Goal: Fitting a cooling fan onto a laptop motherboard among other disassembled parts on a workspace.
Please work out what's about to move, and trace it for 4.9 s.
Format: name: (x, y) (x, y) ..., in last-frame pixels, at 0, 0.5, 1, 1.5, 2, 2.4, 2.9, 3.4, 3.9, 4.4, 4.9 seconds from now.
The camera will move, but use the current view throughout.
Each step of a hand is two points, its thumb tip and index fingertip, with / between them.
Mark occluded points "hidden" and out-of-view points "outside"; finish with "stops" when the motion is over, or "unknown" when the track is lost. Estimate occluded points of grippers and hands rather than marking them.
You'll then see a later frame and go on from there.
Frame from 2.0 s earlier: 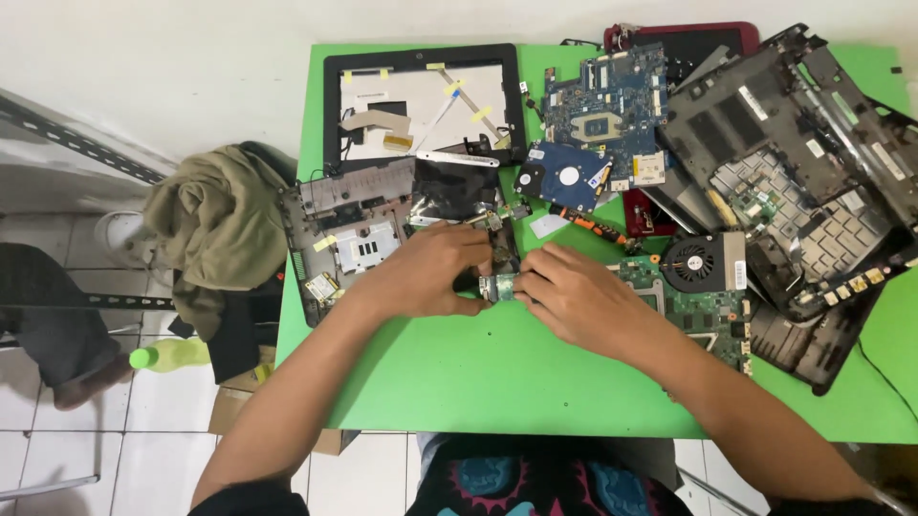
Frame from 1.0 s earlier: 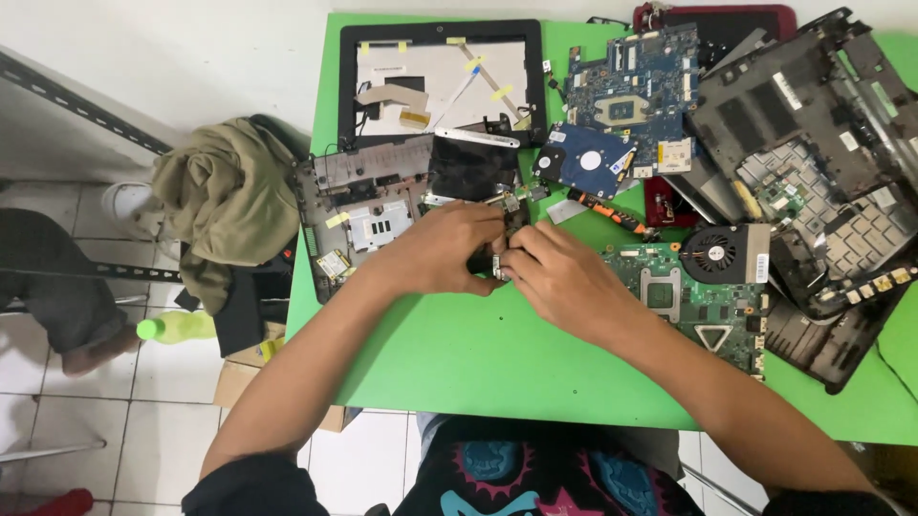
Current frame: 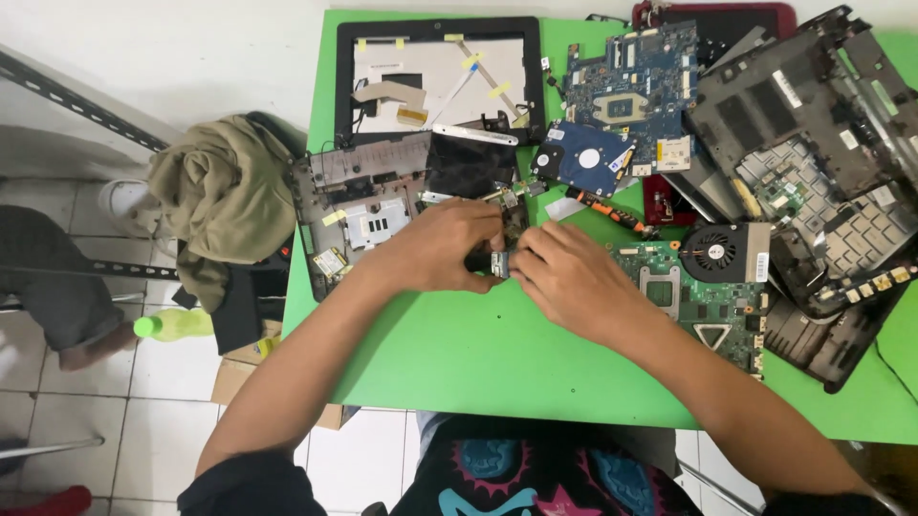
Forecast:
green laptop motherboard with cooling fan: (660, 291) (663, 293) (664, 299) (665, 298) (664, 298) (660, 296) (660, 294) (657, 296) (657, 295) (637, 293) (628, 297)
small black cleaning pad: hidden hidden hidden hidden hidden hidden hidden hidden hidden (650, 276) (640, 296)
left hand: (496, 286)/(487, 249) (502, 286)/(485, 251) (495, 285)/(481, 248) (501, 283)/(489, 248) (496, 279)/(490, 247) (496, 275)/(491, 244) (494, 278)/(487, 245) (497, 278)/(486, 245) (491, 276)/(487, 244) (496, 264)/(515, 224) (513, 272)/(523, 239)
right hand: (517, 270)/(525, 271) (525, 262)/(533, 263) (500, 267)/(506, 265) (508, 267)/(506, 268) (525, 270)/(526, 265) (520, 266)/(524, 265) (525, 269)/(522, 269) (525, 263)/(525, 270) (535, 245)/(537, 257) (630, 265)/(633, 260) (623, 286)/(626, 279)

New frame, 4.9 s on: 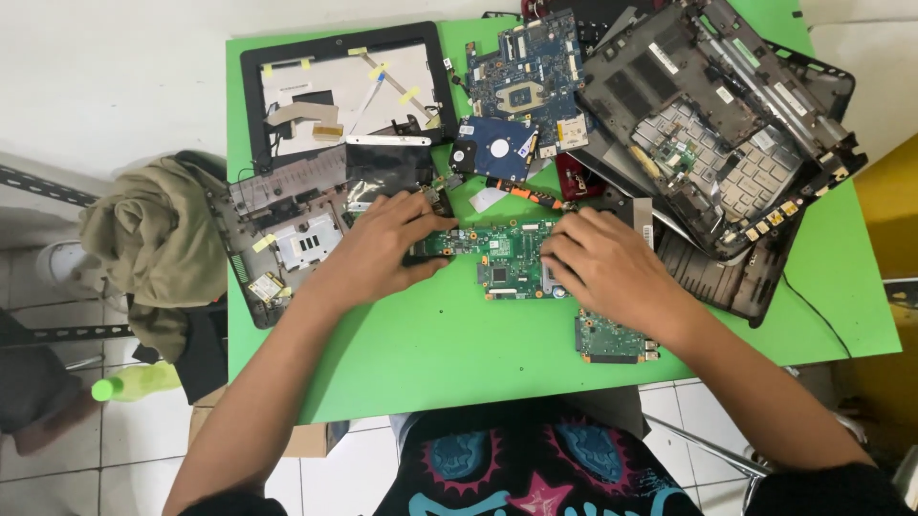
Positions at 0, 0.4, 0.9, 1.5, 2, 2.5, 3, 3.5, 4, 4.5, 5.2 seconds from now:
small black cleaning pad: (565, 268) (569, 266) (563, 250) (582, 268) (599, 283) hidden hidden hidden (583, 246) hidden hidden
right hand: (547, 261)/(550, 254) (551, 259)/(553, 252) (550, 242)/(554, 237) (547, 289)/(546, 280) (585, 279)/(586, 275) (572, 254)/(573, 248) (537, 223)/(539, 222) (517, 223)/(519, 221) (572, 243)/(567, 240) (584, 274)/(580, 264) (596, 275)/(597, 267)

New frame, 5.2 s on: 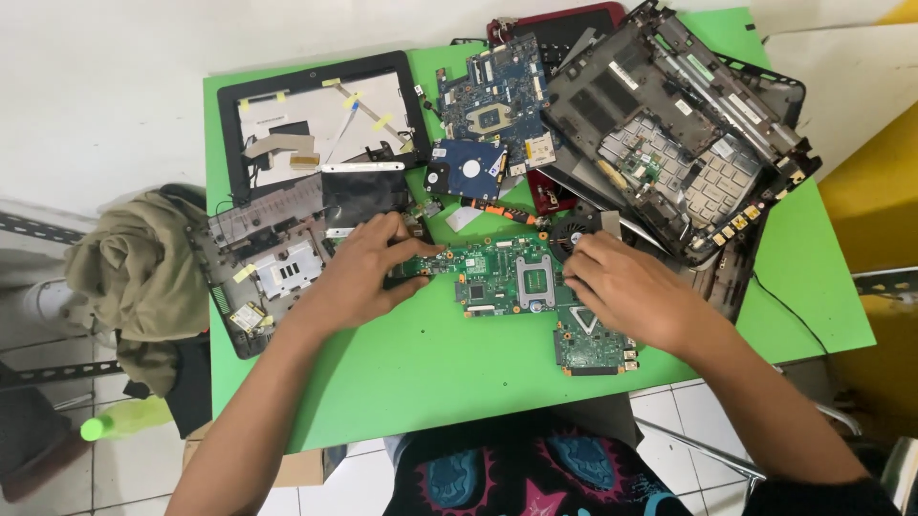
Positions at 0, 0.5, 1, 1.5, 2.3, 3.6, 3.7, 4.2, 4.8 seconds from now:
green laptop motherboard with cooling fan: (535, 282) (535, 282) (534, 283) (534, 281) (533, 284) (480, 247) (484, 261) (473, 272) (467, 273)
small black cleaning pad: hidden (584, 291) (562, 273) (566, 310) (630, 263) (616, 225) (605, 262) (584, 275) (558, 298)
left hand: (426, 281)/(436, 259) (426, 280)/(435, 257) (426, 282)/(435, 256) (424, 280)/(433, 256) (422, 283)/(432, 251) (353, 310)/(365, 307) (376, 331)/(383, 330) (364, 325)/(364, 300) (450, 292)/(458, 253)
right hand: (575, 287)/(575, 279) (573, 291)/(572, 285) (549, 268)/(552, 263) (554, 307)/(546, 298) (611, 249)/(612, 245) (644, 195)/(628, 183) (632, 234)/(619, 221) (588, 257)/(584, 249) (538, 287)/(533, 281)

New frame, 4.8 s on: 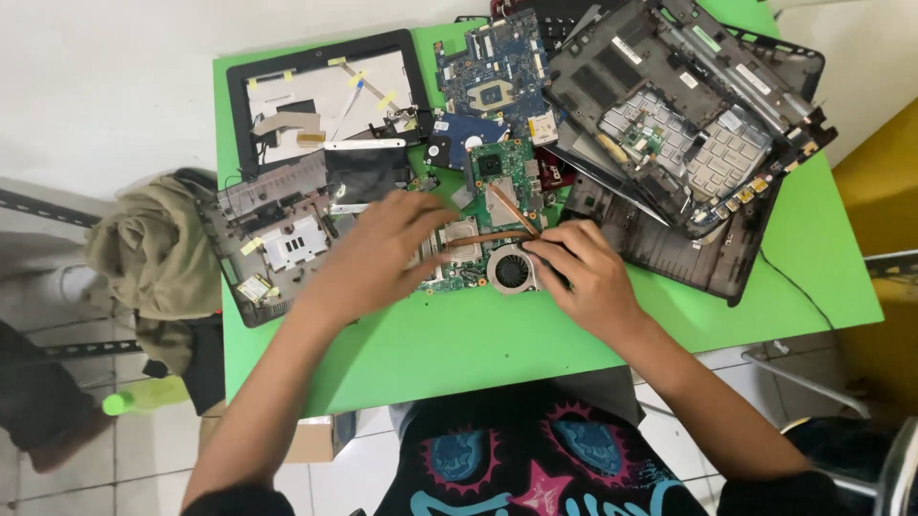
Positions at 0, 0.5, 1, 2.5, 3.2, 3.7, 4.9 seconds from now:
small black cleaning pad: (554, 267) (526, 263) (520, 282) (532, 301) (565, 282) (558, 184) (556, 195)
left hand: (447, 260)/(456, 221) (472, 258)/(467, 217) (462, 248)/(464, 219) stops
right hand: (534, 255)/(529, 249) (509, 253)/(504, 249) (496, 277)/(493, 270) (511, 297)/(510, 291) (544, 273)/(538, 266) (538, 174)/(538, 168) (540, 190)/(535, 190)

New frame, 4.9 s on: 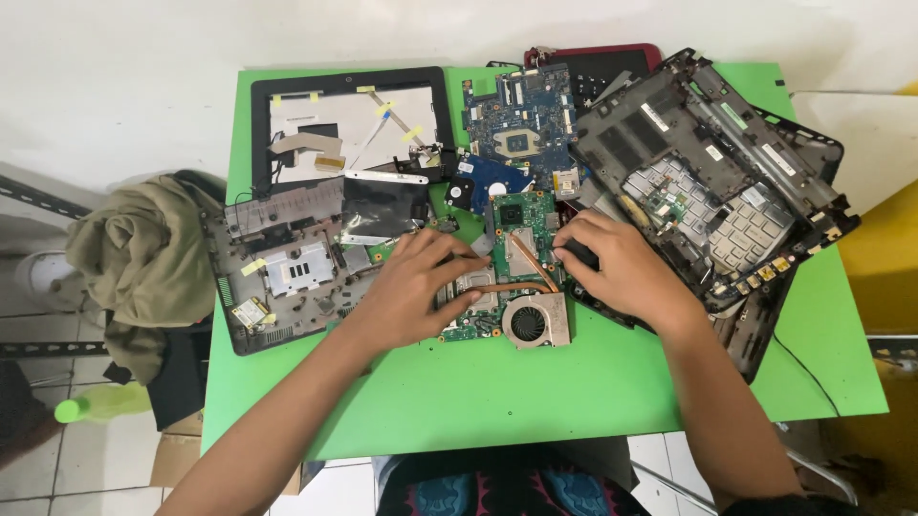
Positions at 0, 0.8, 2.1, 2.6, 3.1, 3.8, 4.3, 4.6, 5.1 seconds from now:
small black cleaning pad: (579, 255) (579, 262) (596, 279) (501, 219) (499, 230) (506, 245) (504, 228) hidden hidden
left hand: (478, 298)/(481, 273) (479, 298)/(482, 274) (478, 297)/(482, 271) (481, 300)/(483, 274) (479, 299)/(481, 271) (465, 295)/(476, 256) (454, 282)/(476, 259) (432, 248)/(453, 230) (433, 250)/(454, 232)
right hand: (565, 248)/(558, 247) (565, 260)/(561, 256) (576, 285)/(576, 287) (485, 211)/(486, 208) (494, 228)/(490, 222) (499, 246)/(491, 238) (502, 225)/(497, 217) (481, 278)/(469, 268) (477, 294)/(465, 285)

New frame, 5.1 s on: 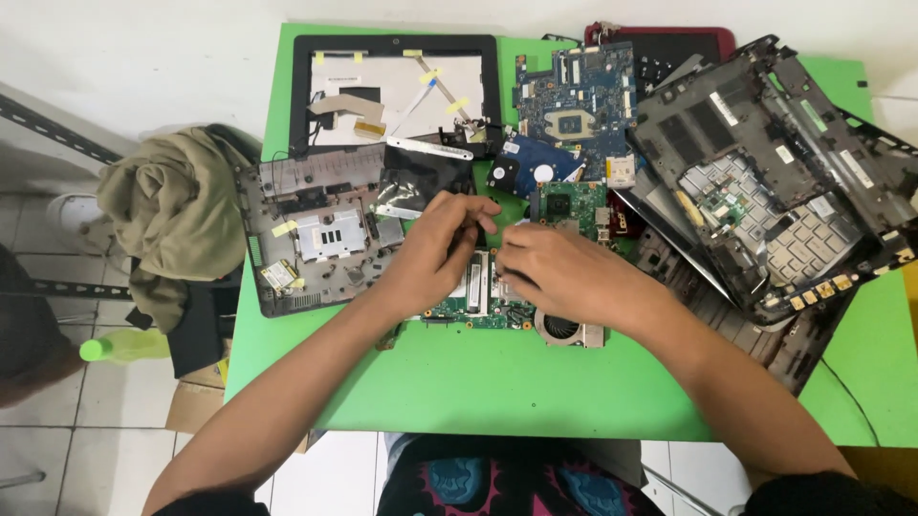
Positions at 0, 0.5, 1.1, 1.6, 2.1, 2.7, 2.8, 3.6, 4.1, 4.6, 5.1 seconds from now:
left hand: (473, 230)/(497, 213) (476, 235)/(497, 216) (476, 238)/(497, 217) (477, 236)/(496, 215) (470, 234)/(494, 209) (462, 230)/(489, 203) (464, 232)/(489, 203) (479, 236)/(499, 229) (471, 233)/(493, 222) (459, 264)/(457, 255) (451, 255)/(447, 256)
right hand: (512, 280)/(499, 269) (516, 283)/(499, 284) (526, 297)/(516, 300) (522, 279)/(498, 284) (502, 264)/(483, 265) (485, 304)/(475, 310) (487, 286)/(476, 293) (485, 298)/(485, 297) (476, 318)/(474, 320) (490, 321)/(489, 315) (491, 288)/(491, 283)

